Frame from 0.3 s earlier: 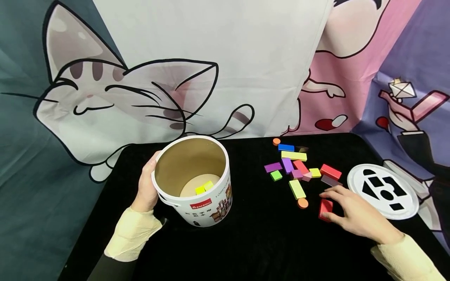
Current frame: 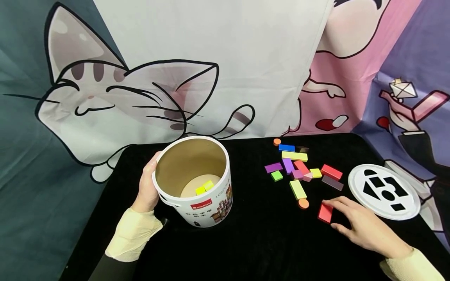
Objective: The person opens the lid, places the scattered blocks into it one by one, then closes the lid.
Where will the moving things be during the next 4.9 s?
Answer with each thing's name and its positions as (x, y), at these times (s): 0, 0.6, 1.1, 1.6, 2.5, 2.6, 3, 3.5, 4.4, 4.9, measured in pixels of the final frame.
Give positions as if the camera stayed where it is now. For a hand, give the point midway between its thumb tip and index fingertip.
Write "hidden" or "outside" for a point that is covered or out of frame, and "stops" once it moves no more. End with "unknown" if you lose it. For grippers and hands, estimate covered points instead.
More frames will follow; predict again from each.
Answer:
red rectangular block: (326, 212) (323, 220) (318, 216) (291, 189) (221, 160) (211, 160) (189, 162) hidden hidden hidden
right hand: (328, 215) (323, 223) (316, 218) (288, 191) (220, 161) (210, 162) (189, 164) (178, 172) (214, 169) (248, 170)

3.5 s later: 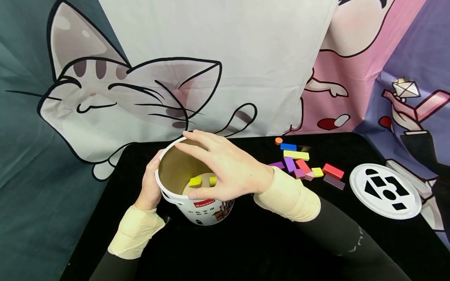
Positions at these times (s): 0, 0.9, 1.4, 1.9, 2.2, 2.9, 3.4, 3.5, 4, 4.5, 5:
green cube block: (278, 174) (278, 174) (278, 174) (278, 174) (278, 174) (276, 178) (275, 183) (275, 183) (275, 184) (275, 183) (253, 159)
right hand: (182, 170) (217, 168) (251, 168) (269, 170) (276, 174) (278, 180) (274, 185) (274, 185) (273, 186) (273, 184) (250, 161)

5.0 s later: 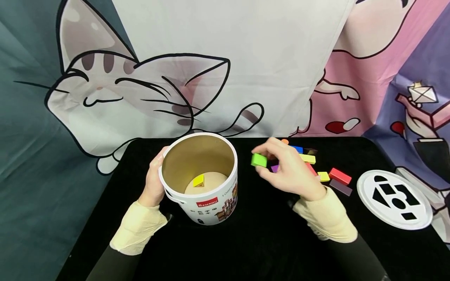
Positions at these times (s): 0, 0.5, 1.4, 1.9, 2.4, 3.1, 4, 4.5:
green cube block: (259, 161) (214, 157) (204, 159) (202, 159) (197, 154) (195, 152) (199, 193) (199, 193)
right hand: (255, 162) (209, 157) (199, 159) (197, 158) (193, 154) (188, 153) (243, 157) (300, 197)

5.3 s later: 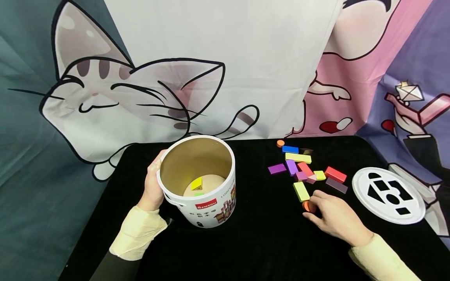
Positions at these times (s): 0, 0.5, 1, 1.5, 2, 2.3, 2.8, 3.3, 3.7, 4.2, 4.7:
orange cylinder block: (309, 206) (304, 206) (291, 195) (271, 169) (245, 153) (226, 155) (200, 161) (209, 190) stops
right hand: (309, 214) (302, 207) (289, 200) (272, 174) (244, 158) (225, 160) (197, 165) (179, 165) (186, 168) (217, 164) (246, 162)

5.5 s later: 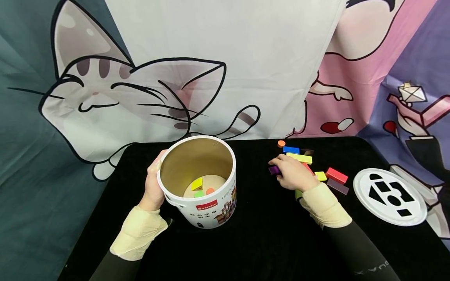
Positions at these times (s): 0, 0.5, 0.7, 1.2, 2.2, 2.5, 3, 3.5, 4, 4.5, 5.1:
dark purple rectangular block: (275, 169) (274, 173) (273, 174) (273, 175) (273, 176) (272, 174) (267, 162) (250, 150) (235, 140) (215, 151) (200, 160)
right hand: (273, 170) (275, 175) (275, 176) (275, 176) (275, 179) (272, 176) (267, 165) (249, 150) (231, 141) (210, 153) (193, 160)

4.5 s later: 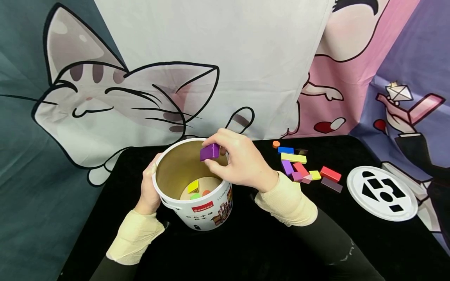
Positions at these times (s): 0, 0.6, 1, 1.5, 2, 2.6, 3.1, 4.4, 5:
dark purple rectangular block: (210, 152) (195, 162) (196, 177) (198, 195) stops
violet rectangular block: (287, 167) (287, 167) (287, 167) (287, 167) (287, 167) (287, 167) (286, 165) (274, 172) (271, 172)
right hand: (205, 154) (188, 161) (187, 166) (226, 157) (259, 156) (275, 162) (286, 169) (276, 178) (271, 177)

